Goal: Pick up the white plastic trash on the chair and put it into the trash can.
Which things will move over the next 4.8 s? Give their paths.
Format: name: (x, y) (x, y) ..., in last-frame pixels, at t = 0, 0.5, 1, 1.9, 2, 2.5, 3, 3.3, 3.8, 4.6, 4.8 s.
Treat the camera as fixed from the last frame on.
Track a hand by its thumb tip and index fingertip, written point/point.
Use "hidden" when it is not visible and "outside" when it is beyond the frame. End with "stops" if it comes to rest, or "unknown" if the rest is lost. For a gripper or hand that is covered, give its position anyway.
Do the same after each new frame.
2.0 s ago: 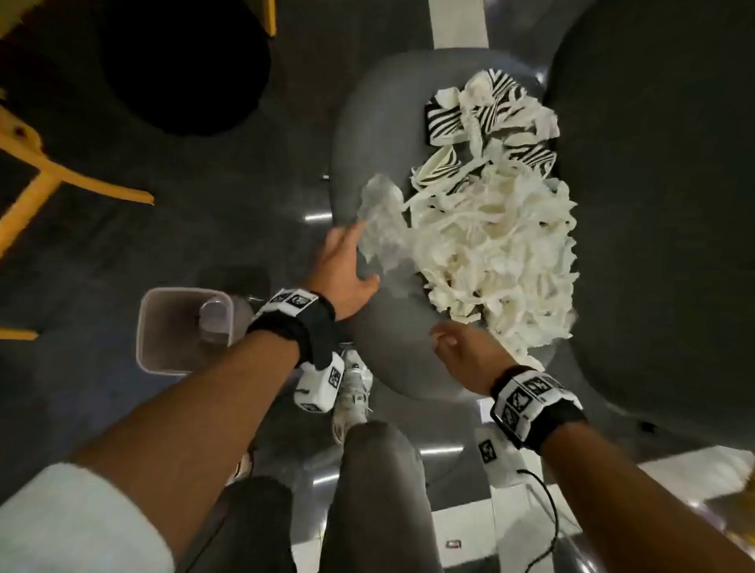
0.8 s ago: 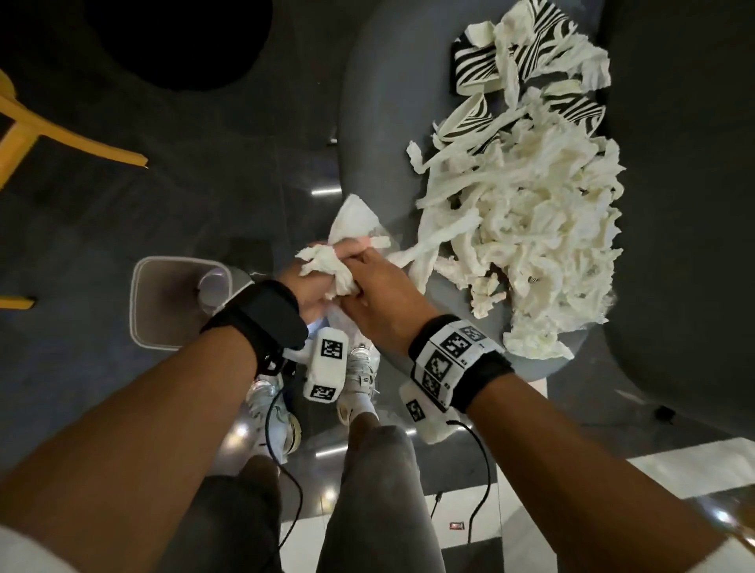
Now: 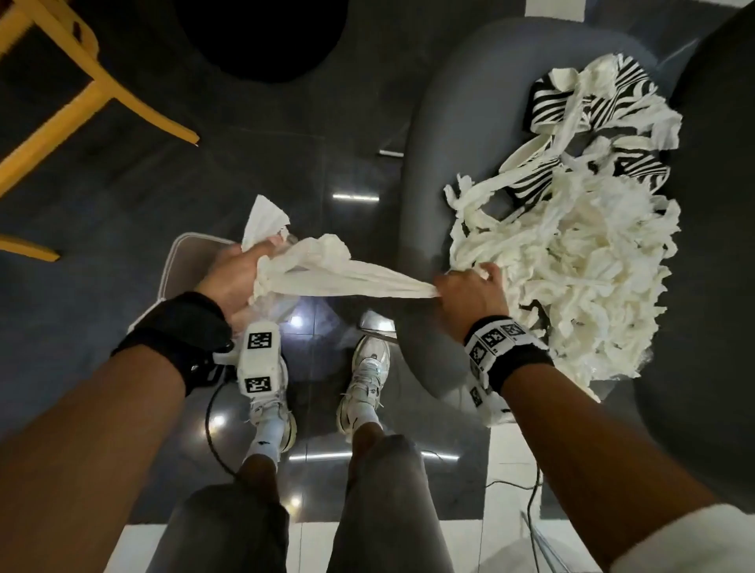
clear plastic wrap with white paper strips: (295, 266) (300, 289) (267, 312) (95, 279) (107, 284) (206, 293) (218, 272) stops
small twisted white paper scrap: hidden hidden hidden (331, 255) (331, 255) (331, 255) (331, 255) (328, 259) (224, 229) hidden hidden
left hand: (283, 239)/(293, 250) (261, 273)/(267, 280) (244, 296)/(251, 307) (151, 324)/(142, 318) (138, 308)/(148, 312) (183, 280)/(197, 279) (222, 279)/(225, 263) (219, 281)/(231, 279) (194, 288)/(208, 295) (344, 303)/(356, 294) (467, 329)/(470, 284)
right hand: (441, 299)/(435, 293) (495, 290)/(505, 282) (431, 285)/(437, 294) (26, 267)/(46, 283) (60, 260)/(73, 269) (210, 288)/(222, 280) (318, 263)/(318, 258) (317, 279)/(313, 269) (226, 263)/(220, 251) (411, 312)/(404, 303) (521, 349)/(513, 338)

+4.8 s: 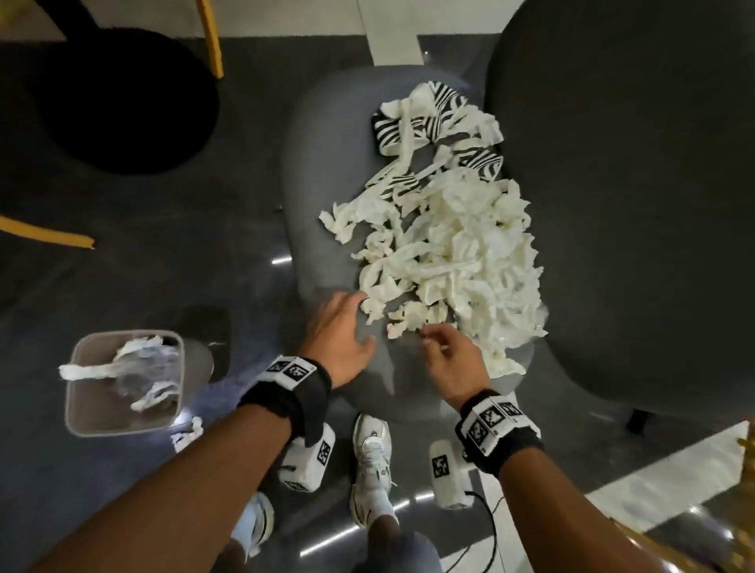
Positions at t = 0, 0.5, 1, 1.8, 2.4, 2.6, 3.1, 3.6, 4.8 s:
bunch of white paper strips: (389, 266) (417, 300) (402, 320) (357, 303) (295, 352) (263, 361) (198, 378) (208, 359) (119, 392)
left hand: (372, 339)/(364, 297) (398, 323)/(395, 312) (372, 346)/(388, 322) (298, 284)/(295, 311) (277, 311)/(276, 319) (226, 333)/(224, 340) (70, 402)/(63, 404) (114, 396)/(108, 399) (87, 425)/(88, 397)
right hand: (426, 341)/(418, 334) (462, 372)/(494, 360) (427, 357)/(437, 352) (452, 315)/(443, 291) (344, 342)/(319, 301) (323, 343)/(314, 329) (306, 311)/(280, 262) (250, 340)/(256, 319) (123, 398)/(126, 372)

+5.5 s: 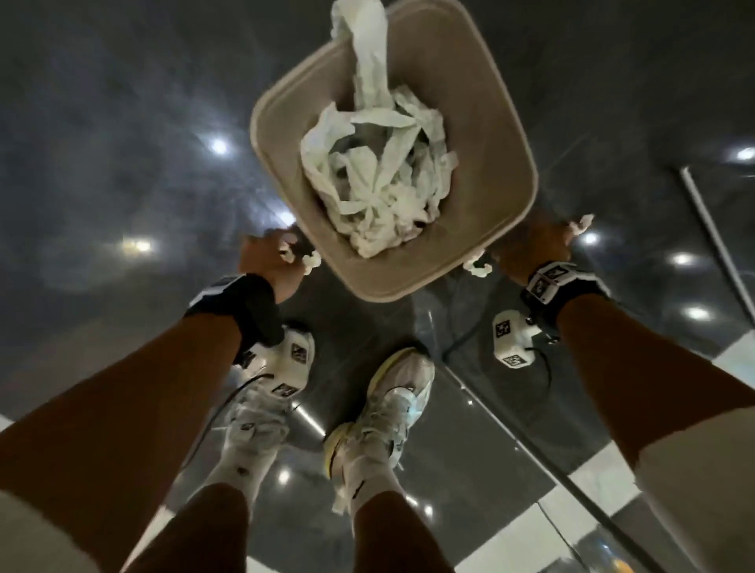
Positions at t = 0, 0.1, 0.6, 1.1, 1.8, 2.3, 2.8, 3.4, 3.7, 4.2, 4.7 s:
crumpled white paper scrap: (301, 256) (299, 266) (288, 243) (252, 212) hidden hidden hidden hidden hidden hidden hidden
narrow white paper scrap: (579, 226) (581, 224) (508, 226) (548, 239) hidden hidden hidden hidden hidden hidden hidden
small white paper scrap: (477, 266) (477, 266) (489, 270) (506, 276) hidden hidden hidden hidden hidden hidden hidden
left hand: (308, 259)/(298, 251) (312, 262)/(300, 260) (284, 248)/(282, 249) (241, 229)/(251, 220) (430, 277)/(431, 285) outside outside outside outside unknown
right hand: (491, 248)/(504, 226) (498, 242)/(530, 210) (440, 250)/(456, 221) (524, 255)/(535, 253) (611, 329)/(558, 288) outside outside outside outside outside unknown

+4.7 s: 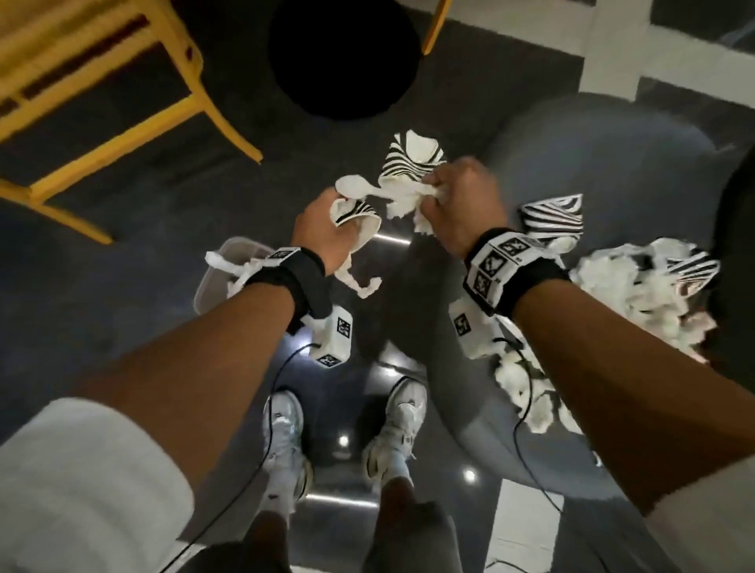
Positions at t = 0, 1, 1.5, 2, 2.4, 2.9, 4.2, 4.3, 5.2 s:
zebra-striped paper cup with tissue: (355, 219) (239, 289) hidden hidden hidden hidden hidden hidden hidden
zebra-striped paper cup with spoon and tissue: (410, 165) (273, 282) (273, 282) hidden hidden hidden hidden hidden hidden
zebra-striped paper cup: (553, 222) (553, 222) (553, 222) (553, 222) (551, 221) (360, 222) (232, 293) stops
zebra-striped paper cup: (689, 267) (689, 267) (689, 267) (694, 258) (699, 233) (434, 192) (279, 280) stops
white plastic spoons with paper strips: (525, 390) (525, 390) (525, 390) (525, 390) (525, 390) (525, 390) (525, 390) (531, 377) (481, 301)
left hand: (364, 218)/(356, 197) (221, 286)/(231, 282) (459, 252)/(478, 215) (537, 224)/(579, 170) (539, 227)/(543, 205) (346, 233)/(342, 221) (486, 355)/(502, 319) (506, 368)/(532, 330) (474, 294)/(502, 309)
right hand: (429, 201)/(424, 187) (279, 293)/(277, 285) (508, 241)/(505, 229) (688, 270)/(704, 257) (690, 254)/(690, 226) (436, 210)/(428, 189) (538, 365)/(542, 339) (555, 387)/(565, 349) (472, 328)/(465, 313)

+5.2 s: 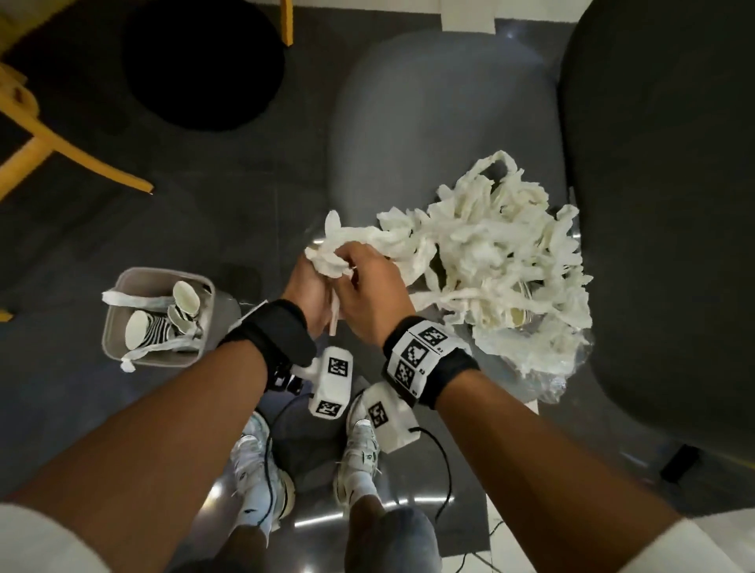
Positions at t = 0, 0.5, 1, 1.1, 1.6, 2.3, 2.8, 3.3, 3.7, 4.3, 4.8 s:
white plastic spoons with paper strips: (348, 248) (347, 254) (324, 246) (318, 246) (248, 261) (156, 320) (184, 314) stops
small white tissue wad: hidden hidden hidden hidden (394, 246) (394, 246) (394, 246) (394, 246) (407, 228) (373, 266) (256, 315)
paper cup wrapped in white tissue: (510, 310) (510, 310) (510, 310) (510, 310) (510, 310) (510, 310) (510, 310) (510, 310) (509, 299) (456, 243) (212, 265)
left hand: (334, 242)/(369, 249) (338, 251)/(349, 261) (310, 228)/(318, 236) (305, 215)/(314, 230) (243, 259)/(249, 267) (121, 327)/(133, 329) (129, 340)/(137, 330) (358, 284)/(364, 252) (408, 273)/(432, 223) (373, 254)/(380, 254) (254, 277)/(254, 273)
right hand: (337, 274)/(329, 262) (355, 302)/(361, 268) (439, 262)/(436, 246) (442, 255)/(436, 238) (263, 264)/(246, 238) (157, 304)/(167, 293) (203, 321)/(200, 314) (448, 311)/(456, 284) (491, 317)/(525, 266) (452, 265)/(457, 231) (226, 284)/(211, 237)

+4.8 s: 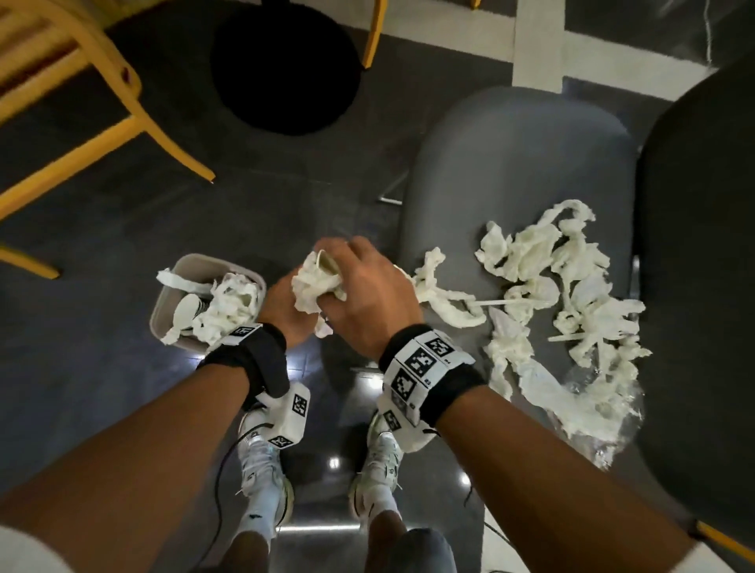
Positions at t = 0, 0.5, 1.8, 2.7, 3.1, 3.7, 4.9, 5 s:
paper cup wrapped in white tissue: (319, 280) (75, 272) (211, 294) (220, 305) stops
thin white paper scrap: hidden hidden (257, 274) (277, 264) (285, 260) hidden hidden hidden
left hand: (330, 291)/(328, 286) (193, 313)/(187, 312) (198, 291)/(200, 281) (216, 308)/(217, 311) (212, 304)/(194, 288) (172, 277)/(172, 273) (380, 346)/(390, 339) (443, 355)/(452, 330)
right hand: (323, 299)/(317, 252) (81, 282)/(69, 244) (206, 322)/(230, 288) (271, 293)/(275, 279) (285, 270)/(290, 276) (191, 322)/(191, 326) (475, 358)/(468, 351) (512, 367)/(508, 356)

